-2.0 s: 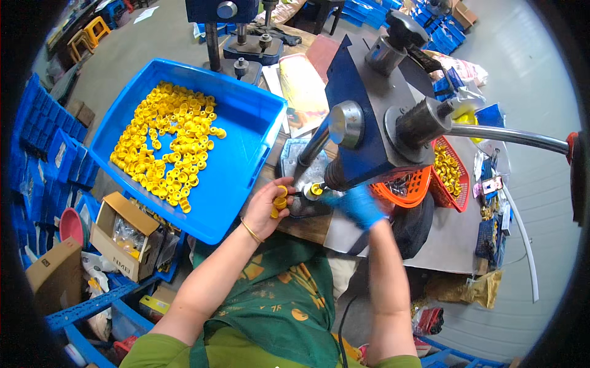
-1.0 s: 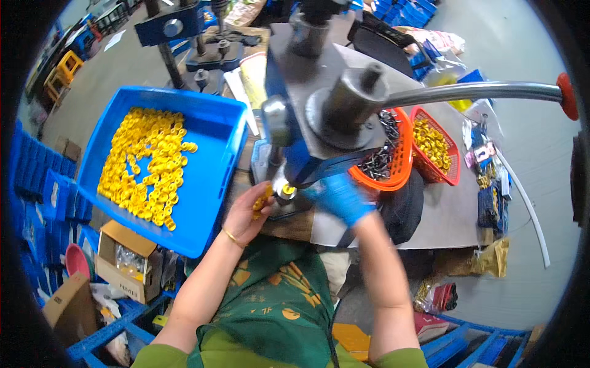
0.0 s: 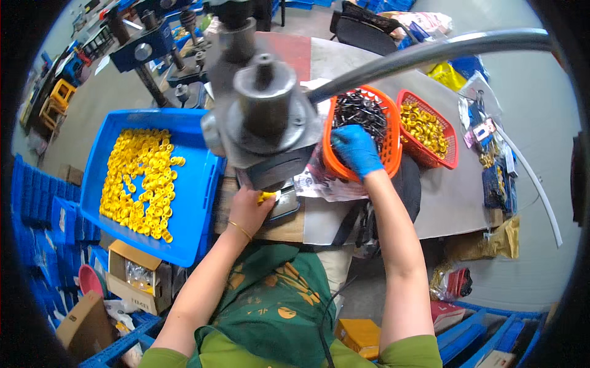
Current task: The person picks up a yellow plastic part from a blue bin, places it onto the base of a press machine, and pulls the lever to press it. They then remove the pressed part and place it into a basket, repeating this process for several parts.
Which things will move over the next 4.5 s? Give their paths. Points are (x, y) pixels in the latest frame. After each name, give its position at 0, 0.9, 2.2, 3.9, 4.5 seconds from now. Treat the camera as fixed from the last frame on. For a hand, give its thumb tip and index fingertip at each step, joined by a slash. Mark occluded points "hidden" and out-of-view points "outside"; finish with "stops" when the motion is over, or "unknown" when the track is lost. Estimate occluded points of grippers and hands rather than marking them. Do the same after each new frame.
metal press lever with red knob: (438, 50) (453, 57) (456, 64) stops
handful of yellow plastic parts: (263, 198) hidden (263, 196) (243, 198) (260, 204)
yellow plastic wheel: (270, 195) (268, 193) (299, 193) (273, 194) hidden
left hand: (271, 199)/(260, 201) (254, 198)/(256, 192) (275, 199)/(271, 186) (253, 193)/(255, 187) (271, 204)/(268, 193)
right hand: (336, 138)/(334, 134) (421, 138)/(420, 119) (293, 195)/(294, 185) (272, 201)/(280, 194) (440, 139)/(448, 129)

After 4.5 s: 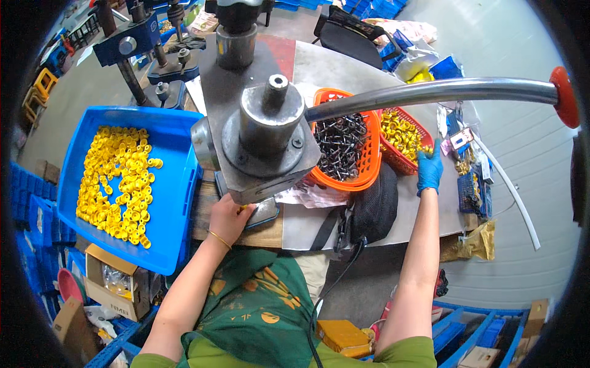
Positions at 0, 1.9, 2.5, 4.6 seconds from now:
metal press lever with red knob: (447, 89) (457, 121) (446, 87) (442, 99)
handful of yellow plastic parts: (242, 209) (240, 210) (223, 206) (224, 208)
left hand: (252, 209)/(250, 198) (237, 199)/(242, 193) (235, 202)/(235, 194) (223, 195)/(225, 189)
right hand: (422, 149)/(430, 140) (572, 174)/(573, 134) (310, 170)/(312, 165) (444, 174)/(432, 131)

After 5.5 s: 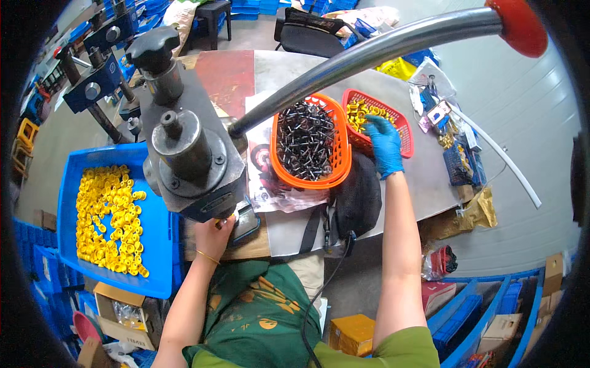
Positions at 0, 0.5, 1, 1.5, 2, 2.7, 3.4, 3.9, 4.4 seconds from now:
metal press lever with red knob: (378, 50) (378, 50) (378, 50) (378, 50) (393, 163) (416, 60) (416, 60) (416, 60) (402, 75)
handful of yellow plastic parts: (212, 226) (214, 225) (211, 225) (209, 230) (212, 227) (210, 228) (224, 224) (203, 227) (211, 229)
yellow plastic wheel: hidden (228, 219) (231, 215) (231, 215) (231, 215) (244, 212) (257, 209) (237, 211) (234, 211)
yellow plastic wheel: hidden hidden (218, 218) (216, 222) (218, 220) (220, 218) (233, 214) hidden hidden
left hand: (229, 220)/(224, 214) (231, 225)/(222, 218) (222, 223)/(217, 215) (221, 227)/(216, 219) (225, 222)/(220, 215) (222, 223)/(218, 213) (235, 219)/(232, 208) (209, 223)/(210, 209) (204, 222)/(209, 213)
right hand: (367, 126)/(369, 117) (305, 120)/(302, 117) (251, 207)/(250, 202) (237, 219)/(237, 208) (455, 220)/(445, 167) (236, 220)/(233, 208) (249, 214)/(253, 198) (235, 219)/(234, 203) unknown

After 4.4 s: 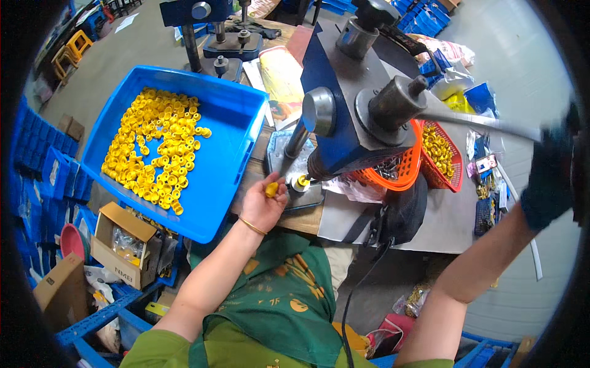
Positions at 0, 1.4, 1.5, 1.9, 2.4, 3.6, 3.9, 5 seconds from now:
metal press lever with red knob: (493, 125) (471, 96) (471, 96) (471, 96) (471, 96) (432, 212) (462, 187) (504, 122)
yellow plastic wheel: hidden hidden hidden hidden (278, 181) (288, 185) (289, 180) (303, 182)
left hand: (268, 180)/(276, 173) (292, 186)/(284, 188) (295, 187)/(288, 188) (297, 191)/(291, 178) (283, 188)/(279, 177) (294, 192)/(289, 181) (294, 185)/(291, 177) (301, 189)/(300, 177)

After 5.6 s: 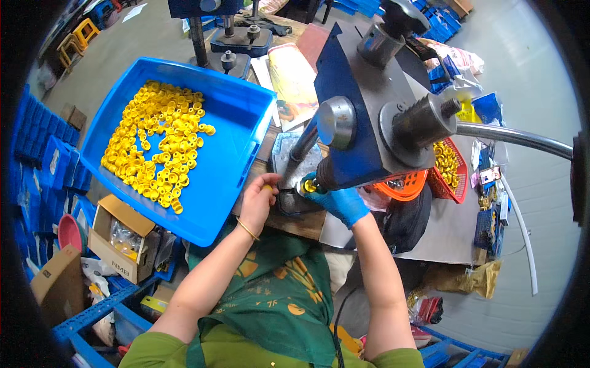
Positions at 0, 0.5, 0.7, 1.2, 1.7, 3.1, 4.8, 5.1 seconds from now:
metal press lever with red knob: (516, 136) (499, 160) (419, 221) (515, 135) (515, 135) (515, 135) (416, 215) (513, 133)
yellow plastic wheel: (310, 186) (308, 186) (308, 186) (308, 186) (444, 162) hidden hidden hidden
handful of yellow plastic parts: hidden hidden hidden hidden hidden (161, 104) (198, 122) (201, 133)
left hand: (273, 189)/(280, 176) (288, 187)/(289, 179) (288, 183)/(289, 180) (289, 183)/(290, 178) (305, 195)/(298, 191) (181, 99)/(169, 93) (191, 104)/(206, 105) (197, 111)/(210, 112)

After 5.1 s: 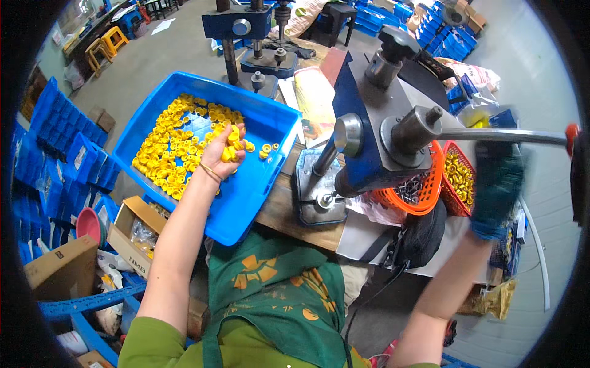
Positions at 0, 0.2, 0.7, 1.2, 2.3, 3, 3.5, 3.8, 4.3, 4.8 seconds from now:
metal press lever with red knob: (505, 135) (505, 135) (505, 135) (505, 135) (505, 135) (429, 222) (505, 135) stops
yellow plastic wheel: (324, 200) (324, 200) (346, 199) (368, 199) (331, 198) (328, 199) (328, 199) (404, 170) hidden hidden
handful of yellow plastic parts: (232, 144) (255, 161) (319, 195) (325, 197) (306, 201) (307, 202) (305, 197) (304, 204) (306, 208) (295, 214)
yellow plastic wheel: hidden hidden hidden hidden (311, 191) (313, 192) (312, 193) (317, 195) (324, 199) (324, 199)
left hand: (230, 125)/(241, 127) (254, 137)/(263, 143) (325, 198)/(322, 197) (334, 203)/(321, 202) (314, 195)/(315, 193) (315, 196)/(316, 193) (315, 198)/(314, 193) (316, 204)/(310, 198) (313, 192)/(311, 201) (301, 193)/(309, 191)
right hand: (511, 161)/(493, 133) (346, 201)/(347, 191) (350, 197)/(357, 189) (366, 198)/(368, 192) (323, 205)/(330, 192) (435, 280)/(449, 237) (357, 202)/(358, 199) (392, 176)/(399, 167) (398, 159)/(396, 150) (384, 180)/(384, 172)

